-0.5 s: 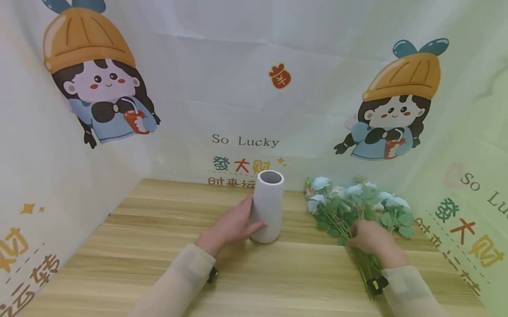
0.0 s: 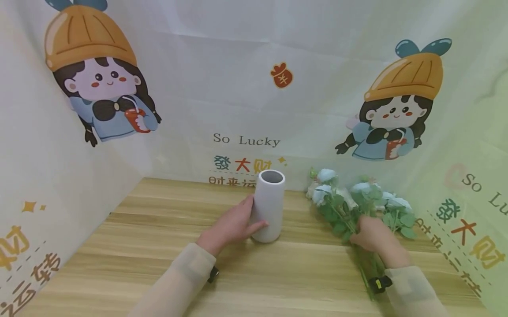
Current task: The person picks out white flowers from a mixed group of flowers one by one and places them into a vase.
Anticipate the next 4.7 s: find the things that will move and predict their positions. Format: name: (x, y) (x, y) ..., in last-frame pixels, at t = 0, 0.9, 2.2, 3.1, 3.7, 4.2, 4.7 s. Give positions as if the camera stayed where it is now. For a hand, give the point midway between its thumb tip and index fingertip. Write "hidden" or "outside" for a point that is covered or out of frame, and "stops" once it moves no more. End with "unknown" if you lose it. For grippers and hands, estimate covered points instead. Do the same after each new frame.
pale blue flower sprig: (341, 216) (342, 185) (300, 229) stops
white rose with leafy stem: hidden (335, 214) (335, 214) (335, 214) (337, 217) (344, 205) (349, 190)
right hand: (344, 232) (335, 201) (323, 221) (344, 234) (346, 233) (339, 216) (336, 205)

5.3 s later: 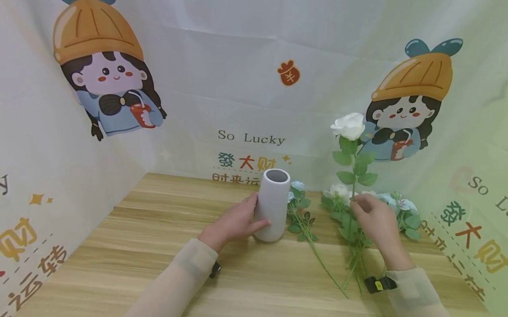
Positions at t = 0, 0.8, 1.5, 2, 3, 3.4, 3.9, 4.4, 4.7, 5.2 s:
white rose with leafy stem: (354, 180) (338, 148) (333, 130) (340, 138) (288, 151) (282, 149) (266, 167) stops
right hand: (338, 197) (322, 170) (311, 156) (303, 158) (276, 173) (275, 172) (275, 173) (281, 173) (288, 178) (319, 192)

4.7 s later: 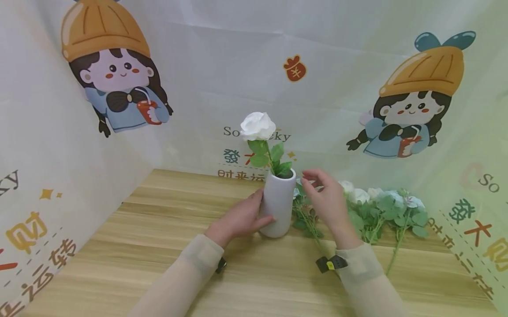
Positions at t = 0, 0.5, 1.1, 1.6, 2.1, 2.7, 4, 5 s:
pale blue flower sprig: (381, 221) (381, 221) (381, 221) (382, 215) (382, 215) (372, 205) (322, 220) (323, 222)
right hand: (293, 175) (325, 189) (360, 221) (361, 224) (364, 219) (354, 209) (311, 221) (356, 226)

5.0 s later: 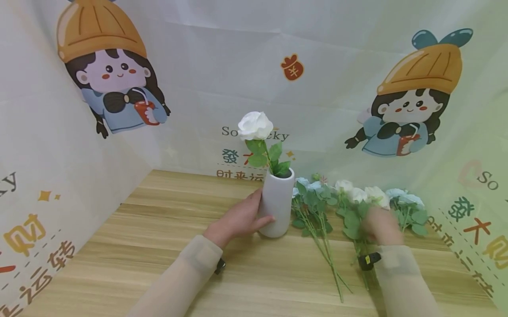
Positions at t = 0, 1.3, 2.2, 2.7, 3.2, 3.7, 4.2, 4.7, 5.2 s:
white rose with leafy stem: (363, 220) (368, 202) (363, 182) (358, 178) (355, 172) (348, 161) (349, 147) (336, 151) (298, 160)
right hand: (355, 225) (351, 202) (351, 180) (349, 173) (350, 166) (342, 158) (336, 150) (319, 151) (291, 162)

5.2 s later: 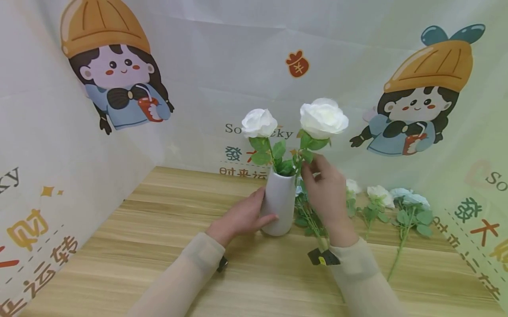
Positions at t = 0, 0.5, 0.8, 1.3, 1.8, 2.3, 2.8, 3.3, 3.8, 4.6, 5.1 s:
white rose with leafy stem: (302, 158) (301, 160) (299, 159) (280, 161) (284, 165) stops
right hand: (295, 161) (293, 162) (291, 165) (279, 173) (281, 173) (296, 179) (317, 182) (334, 195) (345, 217) (347, 223) (348, 216)

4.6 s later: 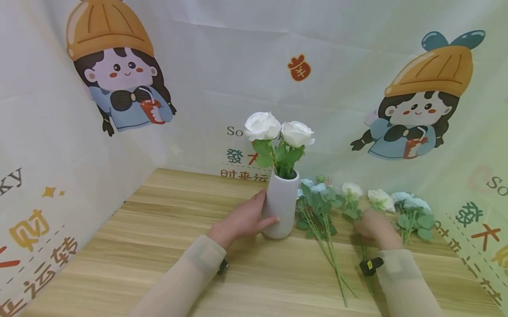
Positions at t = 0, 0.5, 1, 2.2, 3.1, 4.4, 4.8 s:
white rose with leafy stem: (356, 220) (360, 210) (359, 195) (362, 167) (349, 140) (356, 136) (319, 135)
right hand: (348, 226) (350, 219) (349, 209) (344, 178) (330, 161) (322, 154) (299, 156)

